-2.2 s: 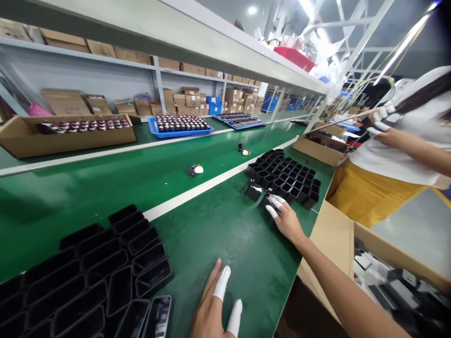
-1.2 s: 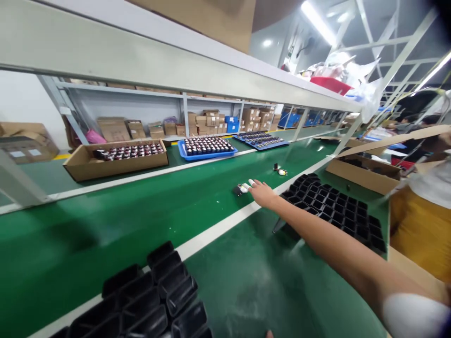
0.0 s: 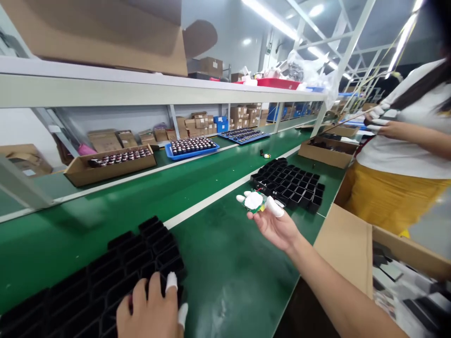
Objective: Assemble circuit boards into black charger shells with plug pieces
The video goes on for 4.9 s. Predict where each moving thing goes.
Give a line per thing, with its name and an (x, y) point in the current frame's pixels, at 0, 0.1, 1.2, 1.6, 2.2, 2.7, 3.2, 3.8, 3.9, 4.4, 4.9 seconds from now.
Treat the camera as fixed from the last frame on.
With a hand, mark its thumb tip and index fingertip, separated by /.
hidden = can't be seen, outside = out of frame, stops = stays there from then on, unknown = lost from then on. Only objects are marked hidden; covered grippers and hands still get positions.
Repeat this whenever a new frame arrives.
green circuit board with plug piece: (254, 201) (267, 211) (242, 264) (226, 268) (232, 265) (231, 276) (240, 261) (243, 274) (241, 275) (242, 279) (241, 282)
black charger shell: hidden hidden (233, 298) (231, 300) (225, 297) (236, 291) (247, 286) (232, 284) stops
right hand: (264, 198)/(251, 197) (273, 200)/(256, 203) (275, 275)/(261, 248) (265, 278)/(254, 250) (264, 281)/(258, 249) (253, 298)/(245, 258) (272, 273)/(268, 249) (261, 307)/(253, 251) (259, 307)/(251, 250) (251, 322)/(240, 259) (250, 324)/(239, 265)

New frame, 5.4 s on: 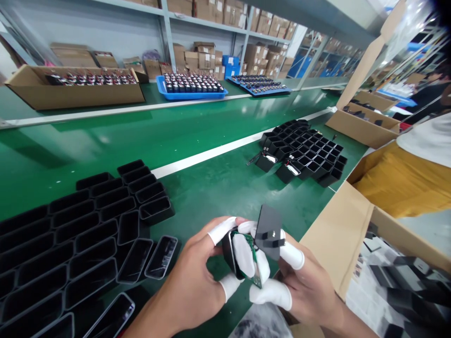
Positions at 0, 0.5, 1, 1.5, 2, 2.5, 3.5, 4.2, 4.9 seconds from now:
right hand: (250, 305)/(252, 235) (248, 298)/(251, 229) (252, 303)/(255, 232) (262, 314)/(263, 239) (260, 308)/(261, 238) (256, 301)/(260, 231) (254, 300)/(257, 231) (256, 301)/(260, 232) (254, 298)/(257, 229)

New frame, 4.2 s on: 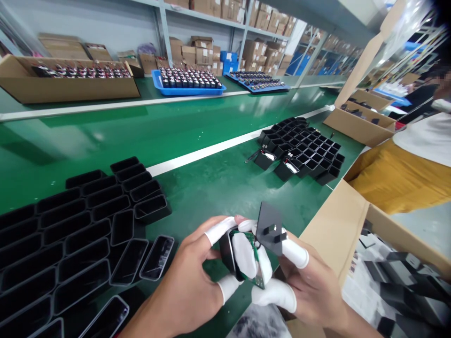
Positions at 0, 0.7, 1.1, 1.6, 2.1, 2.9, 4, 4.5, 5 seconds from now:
green circuit board with plug piece: (247, 255) (246, 255) (245, 253) (246, 256) (246, 258) (231, 242) (233, 234) (241, 221) (235, 230)
black charger shell: (228, 254) (229, 253) (228, 251) (228, 253) (229, 255) (229, 248) (230, 243) (241, 233) (238, 232)
left hand: (242, 271)/(250, 226) (244, 272)/(252, 225) (242, 271)/(247, 222) (244, 277)/(251, 225) (244, 275)/(252, 229) (236, 258)/(238, 224) (228, 248)/(225, 219) (221, 248)/(220, 215) (242, 250)/(223, 209)
right hand: (255, 303)/(260, 232) (253, 299)/(256, 228) (249, 296)/(253, 228) (255, 291)/(253, 230) (250, 303)/(247, 229) (227, 248)/(229, 219) (236, 260)/(236, 234) (255, 237)/(249, 219) (243, 228)/(237, 219)

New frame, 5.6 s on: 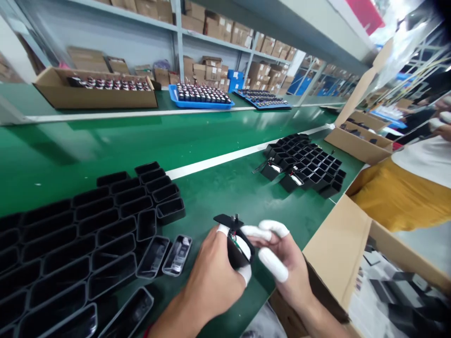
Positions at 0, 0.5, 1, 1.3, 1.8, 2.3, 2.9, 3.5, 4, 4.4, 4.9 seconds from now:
green circuit board with plug piece: (241, 246) (245, 250) (282, 230) (308, 244) (292, 256) (286, 256) (284, 254) (285, 249) (276, 248) (265, 254) (258, 246)
black charger shell: (237, 252) (245, 263) (239, 247) (249, 246) (248, 250) (244, 253) (254, 251) (247, 250) (247, 247) (247, 250) (253, 250)
left hand: (237, 262)/(240, 238) (238, 268)/(238, 210) (252, 263)/(239, 226) (265, 270)/(244, 221) (275, 271)/(243, 219) (263, 270)/(250, 222) (286, 283)/(262, 223) (277, 281)/(249, 222) (265, 271)/(254, 220) (260, 274)/(260, 223) (263, 269)/(259, 226)
right hand: (251, 256)/(256, 229) (243, 252)/(243, 242) (300, 235)/(279, 207) (339, 285)/(318, 214) (290, 310)/(324, 224) (276, 309)/(305, 234) (276, 300)/(289, 236) (275, 296)/(288, 226) (268, 276)/(270, 226) (258, 280)/(256, 240) (254, 253)/(251, 220)

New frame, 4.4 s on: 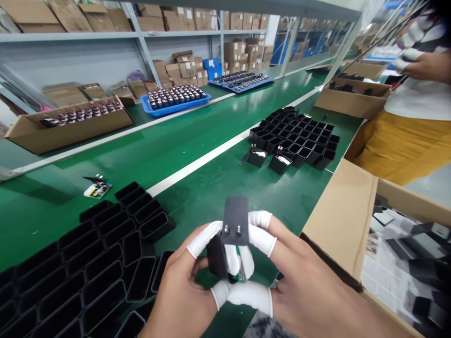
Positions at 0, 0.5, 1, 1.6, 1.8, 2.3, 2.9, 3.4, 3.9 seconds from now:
green circuit board with plug piece: (235, 260) (234, 250) (234, 253) (235, 247) (230, 249) (234, 244) (232, 240) hidden hidden
black charger shell: (220, 258) (230, 254) (234, 255) (233, 249) (228, 251) (233, 248) (236, 248) (239, 246) (252, 219)
left hand: (241, 278)/(227, 228) (247, 270)/(235, 226) (253, 277)/(232, 225) (250, 261)/(233, 229) (245, 260)/(230, 229) (230, 250)/(226, 224) (225, 252)/(230, 224) (239, 259)/(219, 230) (233, 246)/(217, 221)
right hand: (230, 289)/(224, 247) (223, 262)/(224, 223) (246, 248)/(238, 224) (238, 240)/(228, 225) (231, 246)/(226, 223) (243, 259)/(235, 233) (237, 261)/(229, 233) (243, 234)/(233, 235) (254, 224)/(254, 203)

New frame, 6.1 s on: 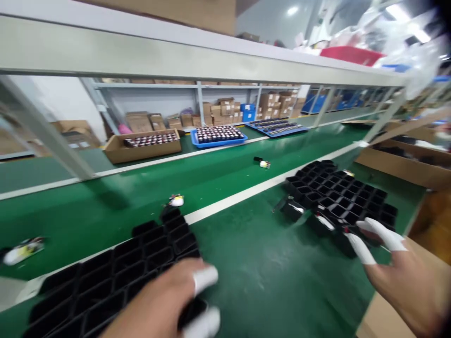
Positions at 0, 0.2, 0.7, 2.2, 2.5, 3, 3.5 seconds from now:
green circuit board with plug piece: (175, 200) (175, 199) (194, 195) (311, 282) (310, 289) (309, 325) (306, 313)
black charger shell: (196, 316) (196, 316) hidden (226, 314) (252, 313) (254, 331) (256, 319)
left hand: (206, 299)/(216, 265) (175, 206)/(176, 198) (196, 198)/(193, 195) (224, 337)/(230, 333) (258, 333)/(254, 297) outside/(253, 326) outside/(255, 284)
right hand: (349, 238)/(357, 221) (285, 254)/(280, 232) (271, 251)/(262, 232) (323, 261)/(293, 257) (323, 269)/(301, 258) (333, 329)/(294, 282) (338, 324)/(307, 272)

